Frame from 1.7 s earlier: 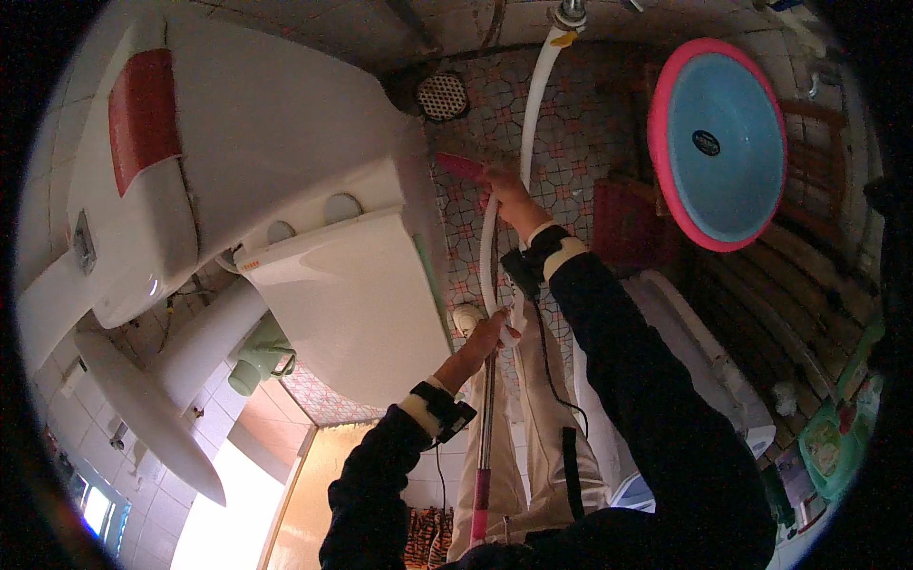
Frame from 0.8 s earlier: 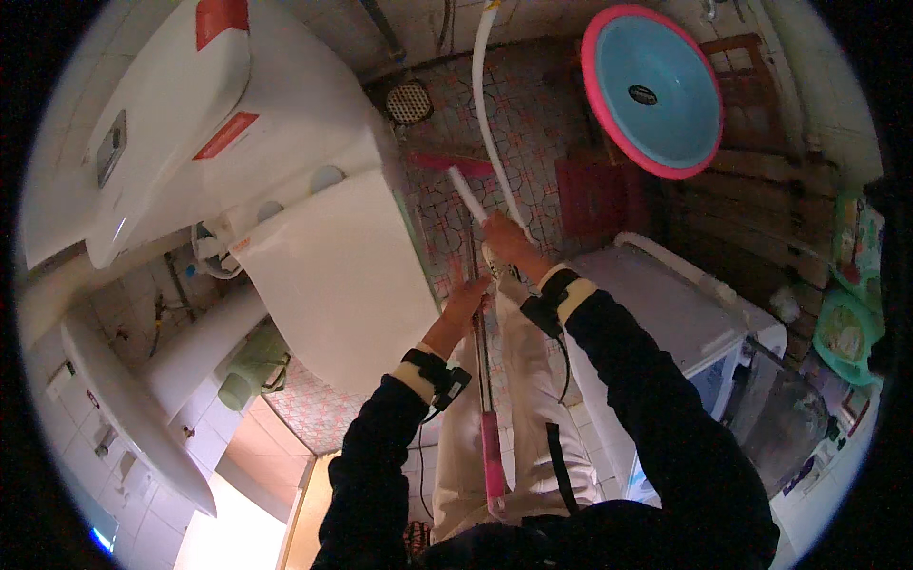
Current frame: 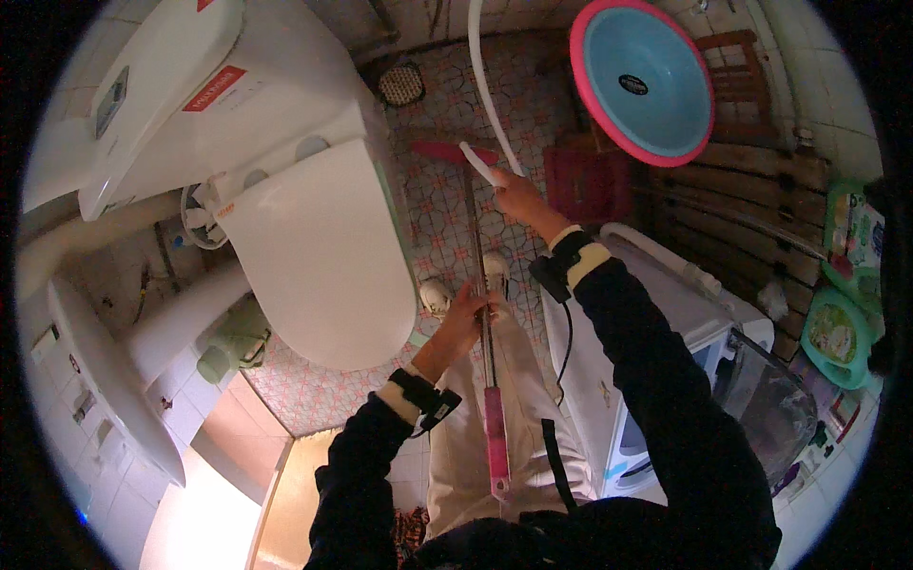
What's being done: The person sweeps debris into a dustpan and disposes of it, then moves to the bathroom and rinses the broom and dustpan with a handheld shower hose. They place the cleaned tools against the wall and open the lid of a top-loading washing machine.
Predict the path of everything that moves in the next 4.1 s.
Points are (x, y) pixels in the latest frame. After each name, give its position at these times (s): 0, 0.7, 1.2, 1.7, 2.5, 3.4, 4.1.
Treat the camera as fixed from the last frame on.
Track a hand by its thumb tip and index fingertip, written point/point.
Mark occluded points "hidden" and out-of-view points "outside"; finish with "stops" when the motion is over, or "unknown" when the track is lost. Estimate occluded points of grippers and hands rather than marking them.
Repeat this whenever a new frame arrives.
pink broom with metal handle: (478, 264) (475, 241) (467, 246) (468, 262) (453, 251) (457, 248) (462, 259)
white water hose: (518, 172) (528, 152) (525, 139) (526, 150) (512, 148) (506, 156) (510, 159)
left hand: (482, 288)/(485, 286) (481, 253)/(488, 255) (473, 275)/(475, 271) (479, 295)/(478, 299) (458, 267)/(458, 269) (468, 288)/(464, 294) (469, 300)/(471, 310)
right hand: (498, 190)/(491, 168) (511, 177)/(508, 165) (510, 161)/(505, 147) (505, 173)/(499, 162) (497, 167)/(492, 153) (496, 177)/(494, 165) (500, 180)/(496, 170)

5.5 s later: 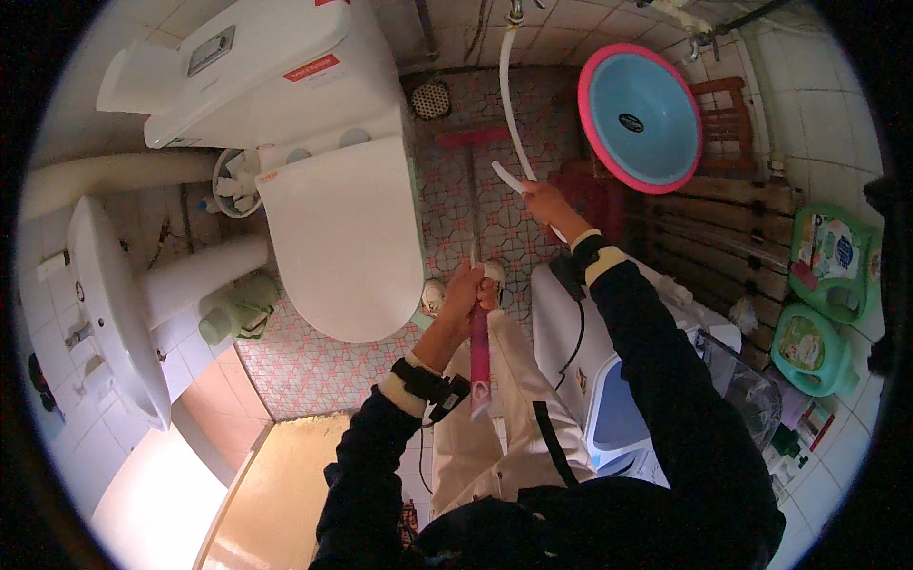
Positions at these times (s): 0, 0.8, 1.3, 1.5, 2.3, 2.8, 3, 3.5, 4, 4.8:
pink broom with metal handle: (476, 242) (485, 255) (483, 256) (484, 256) (485, 263) (475, 268) stops
white water hose: (531, 175) (518, 164) (523, 165) (521, 164) (536, 161) (524, 161) (530, 158) stops
left hand: (479, 265)/(475, 270) (493, 293)/(490, 298) (491, 300)/(489, 304) (492, 300)/(490, 305) (484, 309)/(492, 315) (485, 315)/(485, 322) (487, 317)/(488, 325) (483, 323)/(483, 330) stops
right hand: (522, 193)/(522, 187) (512, 182)/(508, 172) (507, 182)/(504, 173) (506, 182)/(502, 173) (523, 176)/(523, 171) (523, 176)/(524, 169) (526, 172)/(526, 167) stops

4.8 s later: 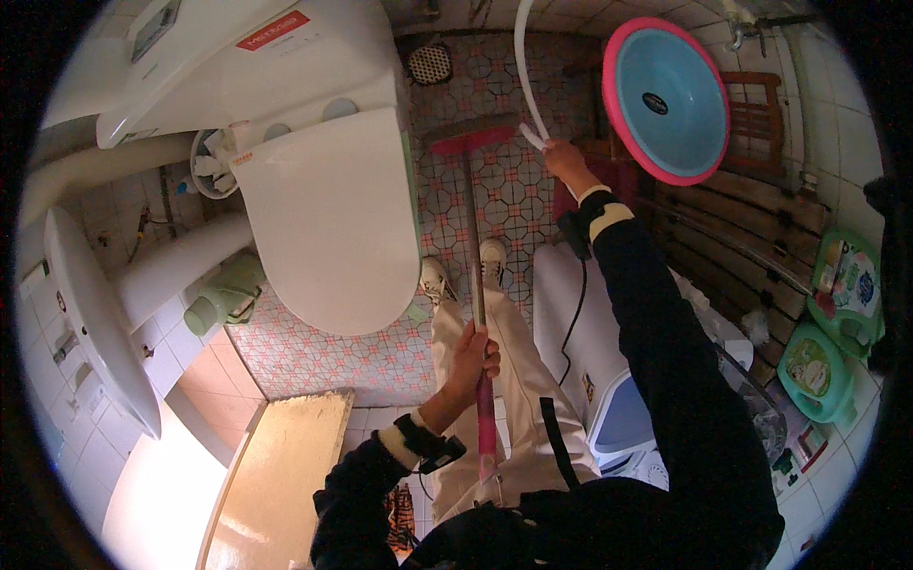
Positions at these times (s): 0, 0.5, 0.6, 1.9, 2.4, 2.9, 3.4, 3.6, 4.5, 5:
white water hose: (545, 137) (548, 136) (548, 136) (539, 141) (540, 142) (538, 140) (535, 140) (538, 140) (552, 144) (510, 147)
right hand: (543, 148)/(545, 144) (544, 148)/(546, 144) (545, 147)/(547, 143) (532, 155)/(533, 157) (526, 157)/(529, 155) (525, 157)/(527, 157) (525, 156)/(529, 152) (530, 155)/(535, 152) (547, 159)/(548, 154) (501, 163)/(500, 159)

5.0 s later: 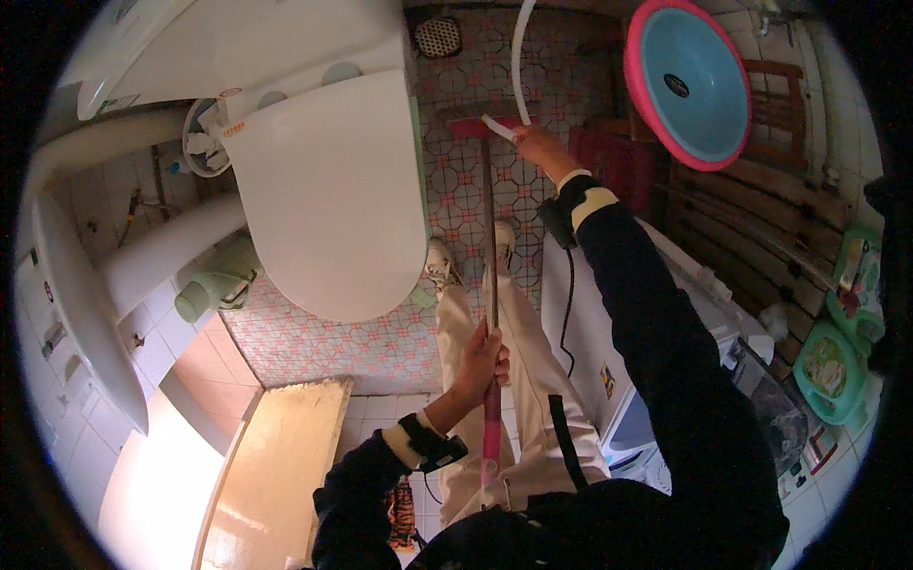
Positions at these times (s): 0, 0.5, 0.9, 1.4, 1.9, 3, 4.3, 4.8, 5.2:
pink broom with metal handle: (491, 259) (480, 257) (484, 258) (477, 259) (472, 262) (490, 288) (473, 273) (470, 318) (440, 339)
white water hose: (525, 121) (561, 122) (571, 122) (574, 120) (570, 120) (573, 130) (560, 131) (549, 162) (560, 162)
left hand: (499, 334)/(501, 328) (486, 337)/(488, 325) (485, 339)/(489, 332) (487, 344)/(484, 324) (482, 362)/(462, 331) (464, 395)/(467, 386) (458, 438)/(452, 405) (475, 424)/(474, 389) (467, 403)/(467, 388)
right hand: (515, 137)/(514, 133) (545, 139)/(545, 133) (566, 136)/(570, 132) (569, 134)/(572, 133) (563, 133)/(566, 132) (562, 144)/(563, 144) (541, 147)/(537, 143) (552, 183)/(548, 174) (564, 178)/(560, 167)

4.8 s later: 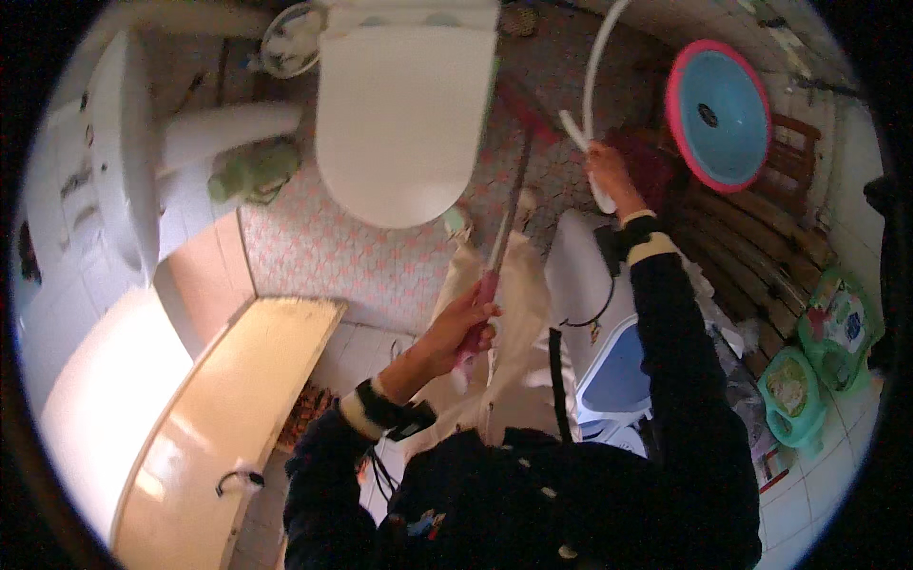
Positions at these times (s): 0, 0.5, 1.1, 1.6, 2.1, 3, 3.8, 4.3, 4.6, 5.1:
pink broom with metal handle: (508, 221) (483, 226) (495, 219) (510, 207) (551, 198) (598, 185) (582, 168) (549, 161) stops
white water hose: (589, 138) (598, 141) (603, 147) (603, 133) (605, 126) (623, 133) (620, 139) (605, 110) (605, 97) (599, 98)
left hand: (490, 310)/(493, 286) (489, 288)/(491, 277) (476, 290)/(478, 285) (487, 269)/(490, 267) (526, 269)/(531, 265) (574, 232)/(572, 223) (579, 194)/(572, 202) (532, 205)/(529, 210) stops
right hand: (588, 154)/(586, 148) (598, 154)/(597, 146) (597, 161)/(598, 154) (594, 148)/(594, 144) (599, 139)/(600, 136) (624, 148)/(620, 150) (623, 159)/(618, 161) (604, 123)/(602, 122) (601, 111)/(601, 108) (604, 112)/(603, 111)

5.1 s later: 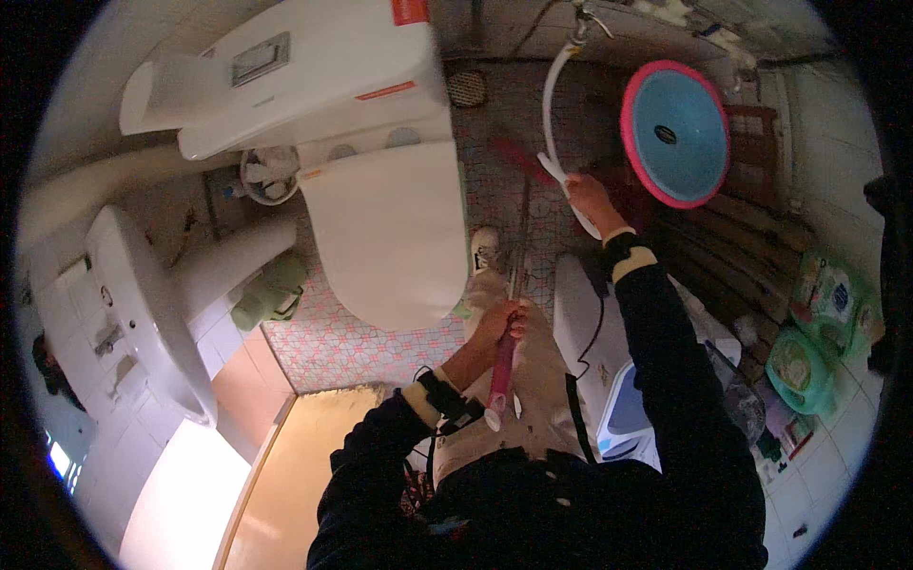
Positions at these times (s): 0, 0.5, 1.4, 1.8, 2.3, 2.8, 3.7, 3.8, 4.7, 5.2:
pink broom with metal handle: (519, 259) (526, 254) (521, 252) (512, 252) (534, 257) (534, 257) (540, 258) (542, 253) (564, 225) (570, 213)
white water hose: (558, 171) (564, 169) (587, 190) (577, 169) (575, 179) (577, 176) (575, 178) (579, 180) (586, 189) (564, 164)
left hand: (516, 299)/(519, 308) (523, 292)/(525, 301) (510, 286)/(519, 292) (520, 299)/(518, 302) (558, 295)/(552, 282) (559, 300)/(550, 280) (563, 289)/(559, 282) (561, 283)/(560, 281) (563, 232)/(570, 236) (580, 224)/(586, 223)
right hand: (565, 184)/(564, 180) (569, 183)/(569, 177) (592, 205)/(592, 200) (574, 185)/(574, 179) (571, 195)/(569, 188) (582, 191)/(584, 185) (578, 193)/(580, 185) (582, 195)/(583, 186) (583, 207)/(581, 194) (573, 189)/(564, 170)

